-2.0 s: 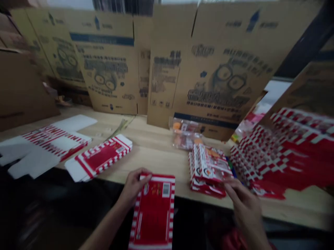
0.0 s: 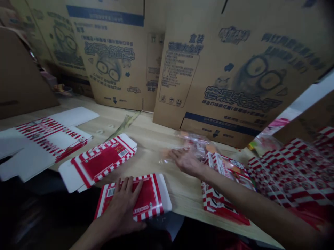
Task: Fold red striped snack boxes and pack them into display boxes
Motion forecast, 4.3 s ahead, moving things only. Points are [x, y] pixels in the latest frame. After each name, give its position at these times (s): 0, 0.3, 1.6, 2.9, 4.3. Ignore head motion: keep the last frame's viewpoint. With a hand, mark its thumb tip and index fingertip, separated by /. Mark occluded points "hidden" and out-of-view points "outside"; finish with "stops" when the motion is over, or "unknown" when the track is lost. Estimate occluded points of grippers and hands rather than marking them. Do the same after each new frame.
red striped snack box: [133, 198] [116, 207] [123, 204] outside outside
clear plastic candy tray: [180, 156] [172, 179] hidden hidden hidden
left hand: [137, 225]/[141, 182] [126, 229]/[123, 188] [136, 220]/[131, 183] [156, 215]/[152, 217] [159, 223]/[158, 224]
right hand: [176, 158]/[170, 157] [160, 169]/[159, 168] [154, 187]/[154, 178] [182, 216]/[184, 210] [182, 223]/[180, 223]

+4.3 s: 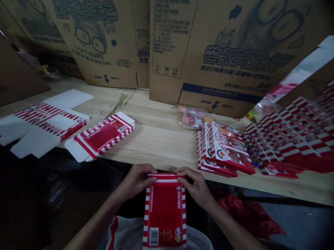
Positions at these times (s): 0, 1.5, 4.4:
red striped snack box: [165, 210] [163, 195] [245, 147]
left hand: [159, 177]/[158, 179] [174, 181]/[166, 178] [116, 138]/[108, 121]

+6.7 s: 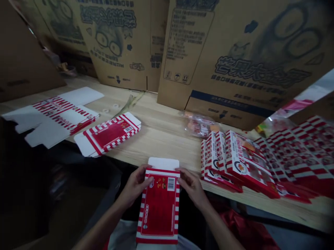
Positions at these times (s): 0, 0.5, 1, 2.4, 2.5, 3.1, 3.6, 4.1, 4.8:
red striped snack box: [160, 205] [159, 207] [159, 209] hidden hidden hidden [171, 208] [140, 209] [144, 168]
left hand: [153, 177]/[153, 168] [153, 171]/[152, 163] [153, 174]/[152, 176] unknown
right hand: [178, 178]/[175, 170] [176, 174]/[176, 169] [176, 177]/[178, 180] [280, 184]/[270, 183] [271, 179]/[264, 181] [270, 187]/[264, 188] [274, 210]/[266, 211] [168, 188]/[177, 192] [170, 135]/[172, 138]

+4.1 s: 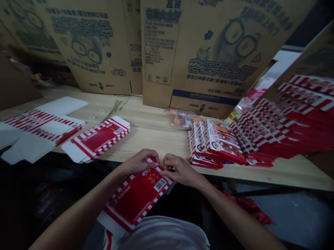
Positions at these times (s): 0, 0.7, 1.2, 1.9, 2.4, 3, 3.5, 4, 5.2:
red striped snack box: [137, 194] [137, 162] [141, 164] [132, 172] [120, 164] [129, 161] [131, 160] [154, 183] [155, 201]
clear plastic candy tray: [185, 119] [185, 119] [174, 127] [159, 138] [164, 139] [163, 148] hidden hidden hidden
left hand: [159, 165]/[158, 167] [118, 145]/[117, 144] [135, 169]/[141, 153] [131, 179]/[136, 158] [127, 174]/[120, 152] [137, 172]/[129, 149] [141, 171]/[133, 149] [145, 167]/[140, 152] [147, 170]/[149, 174]
right hand: [160, 173]/[168, 174] [156, 129]/[159, 132] unknown

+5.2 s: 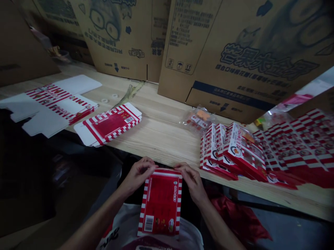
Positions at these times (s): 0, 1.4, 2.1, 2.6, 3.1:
red striped snack box: [161, 203] [164, 200] [171, 181] [173, 185] [174, 190]
right hand: [178, 170]/[177, 174] [179, 168]/[180, 173] [252, 189]/[246, 188] [258, 166]/[256, 169] [258, 180]/[254, 183]

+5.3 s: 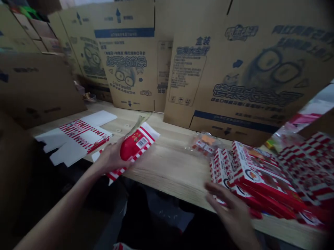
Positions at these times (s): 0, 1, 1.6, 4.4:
red striped snack box: [130, 148] [174, 235] [175, 241] [169, 220]
left hand: [134, 159]/[126, 139] [162, 196]/[161, 180] [166, 191]/[163, 184] [177, 179]/[173, 177]
right hand: [208, 199]/[207, 185] [189, 217]/[185, 201] [192, 197]/[189, 187] [284, 234]/[282, 237]

